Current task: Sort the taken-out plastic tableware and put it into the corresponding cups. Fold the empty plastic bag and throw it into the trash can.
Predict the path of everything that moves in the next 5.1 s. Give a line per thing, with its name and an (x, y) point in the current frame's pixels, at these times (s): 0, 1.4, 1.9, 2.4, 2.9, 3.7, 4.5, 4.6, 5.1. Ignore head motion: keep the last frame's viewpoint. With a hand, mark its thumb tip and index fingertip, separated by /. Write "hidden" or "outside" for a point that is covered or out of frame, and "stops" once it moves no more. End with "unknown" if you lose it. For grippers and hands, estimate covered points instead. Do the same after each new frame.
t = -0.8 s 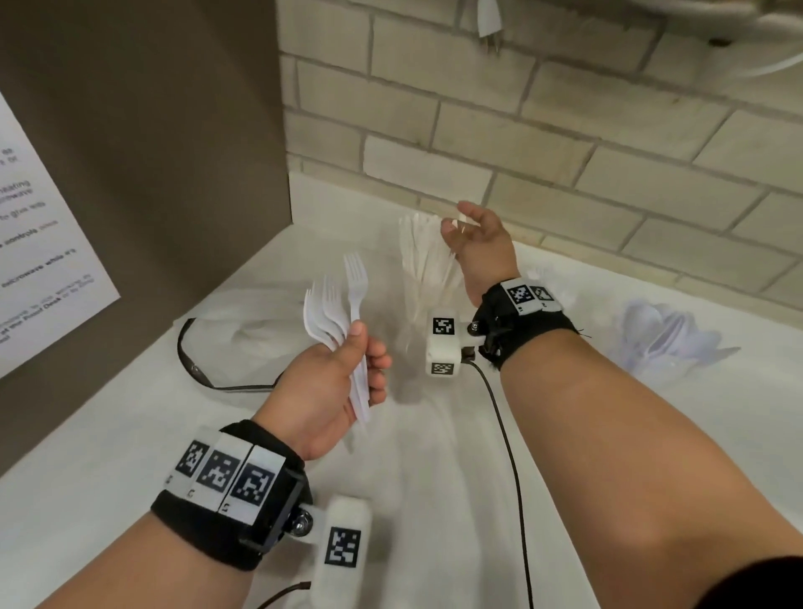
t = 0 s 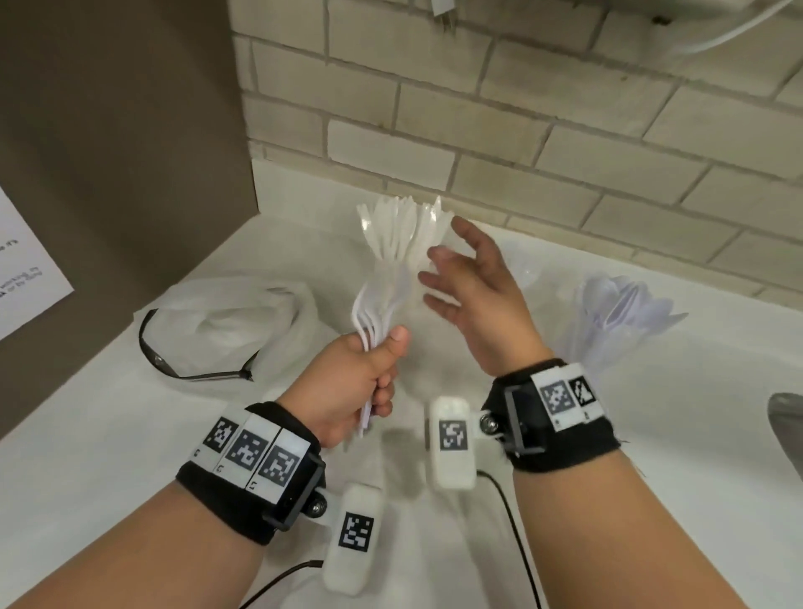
bunch of white plastic forks: (374, 324) (549, 252) hidden hidden hidden hidden hidden hidden hidden
translucent plastic bag with black zip edge: (228, 329) (228, 329) (313, 334) (418, 346) (414, 356) (438, 376) (452, 372) (447, 378) (420, 372)
left hand: (403, 325)/(399, 353) (343, 351)/(309, 281) (354, 363)/(388, 295) (386, 315)/(391, 266) (297, 282)/(294, 257) (306, 290)/(304, 281) (425, 408)/(429, 366) (413, 384)/(418, 356) (409, 352)/(422, 326)
right hand: (432, 256)/(447, 219) (571, 215)/(574, 197) (499, 255)/(523, 226) (431, 312)/(463, 298) (527, 296)/(535, 302) (542, 317)/(577, 309) (474, 336)/(463, 309) (493, 352)/(524, 295) (422, 405)/(432, 364)

